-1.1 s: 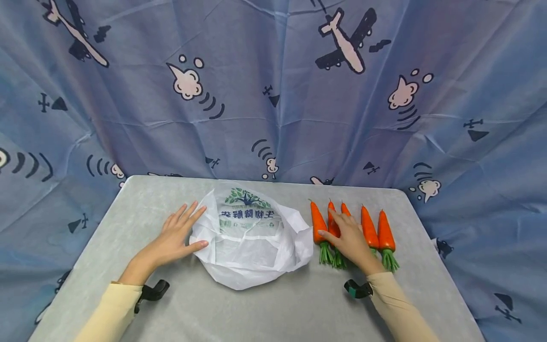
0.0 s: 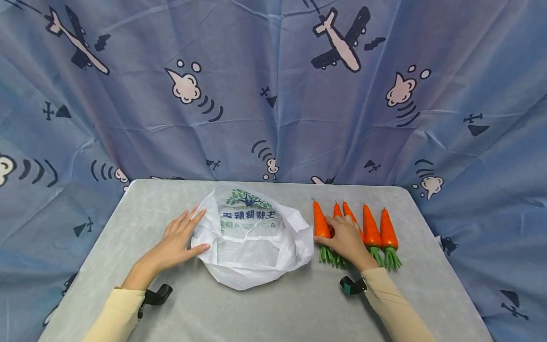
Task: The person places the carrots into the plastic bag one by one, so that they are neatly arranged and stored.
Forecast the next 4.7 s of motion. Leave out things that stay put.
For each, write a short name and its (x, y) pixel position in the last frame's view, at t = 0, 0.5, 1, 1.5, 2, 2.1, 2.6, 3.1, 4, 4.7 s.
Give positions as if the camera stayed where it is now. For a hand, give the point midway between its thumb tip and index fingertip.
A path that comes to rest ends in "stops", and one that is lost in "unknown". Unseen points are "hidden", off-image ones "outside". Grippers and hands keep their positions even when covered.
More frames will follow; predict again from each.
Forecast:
orange carrot with green top: (322, 229) (321, 226) (321, 225) (321, 222) (324, 216) (323, 214) (321, 211) (320, 201) (303, 194) (283, 209)
right hand: (328, 228) (326, 225) (327, 223) (328, 221) (330, 215) (330, 214) (328, 209) (326, 200) (310, 193) (290, 209)

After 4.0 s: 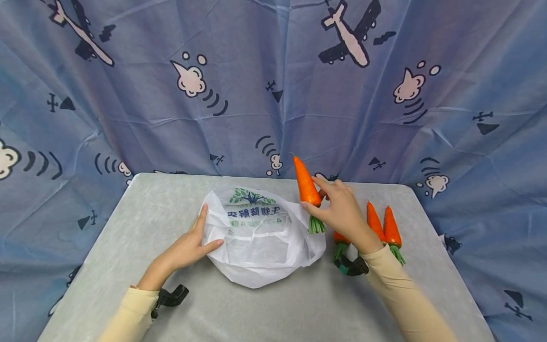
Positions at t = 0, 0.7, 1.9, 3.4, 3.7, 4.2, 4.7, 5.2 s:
orange carrot with green top: (309, 191) (288, 206) (263, 226) (249, 222) (246, 222) (242, 226) (239, 232) (236, 233)
right hand: (315, 190) (295, 206) (270, 225) (256, 219) (254, 219) (250, 224) (248, 232) (245, 234)

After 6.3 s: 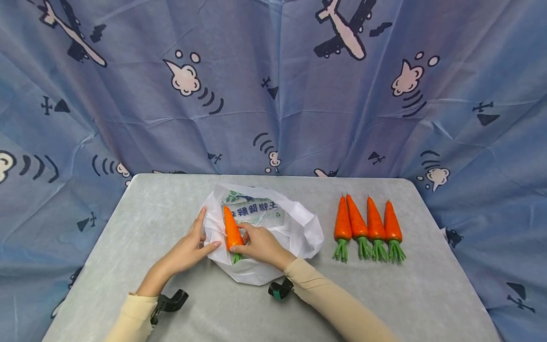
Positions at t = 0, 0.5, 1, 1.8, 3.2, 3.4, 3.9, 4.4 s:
right hand: (243, 237) (241, 237) (238, 235) (239, 236) (246, 230) (248, 229) (252, 226) (259, 224)

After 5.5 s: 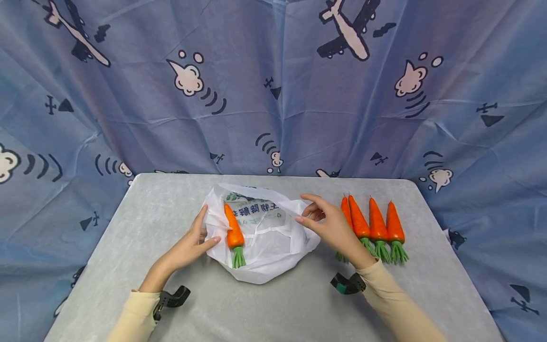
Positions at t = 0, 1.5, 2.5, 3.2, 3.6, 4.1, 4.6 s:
orange carrot with green top: (346, 215) (346, 215) (333, 222) (332, 221) (331, 221) (330, 220) (334, 213)
right hand: (306, 207) (352, 217) (341, 224) (341, 223) (340, 221) (339, 221) (343, 213)

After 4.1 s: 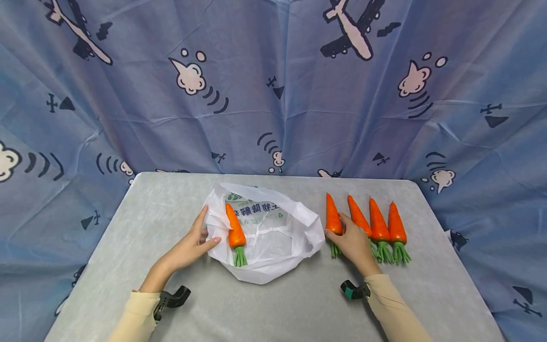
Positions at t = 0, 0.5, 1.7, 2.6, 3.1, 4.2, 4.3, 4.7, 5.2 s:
orange carrot with green top: (333, 221) (338, 214) (331, 200) (307, 202) (283, 220) (261, 230) (260, 230) (259, 227) (257, 225)
right hand: (341, 222) (345, 214) (338, 198) (313, 203) (290, 221) (267, 229) (266, 229) (266, 226) (264, 224)

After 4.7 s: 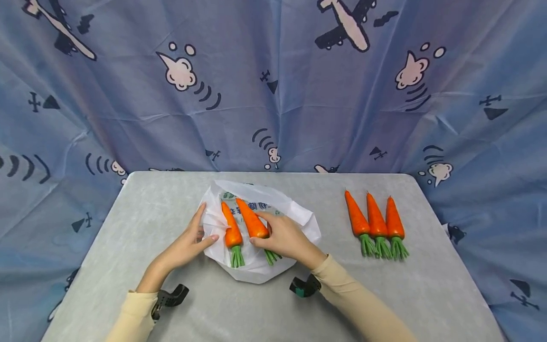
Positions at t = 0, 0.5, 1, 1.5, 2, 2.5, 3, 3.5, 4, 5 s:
orange carrot with green top: (255, 226) (253, 224) (251, 223) (248, 222) (247, 223) stops

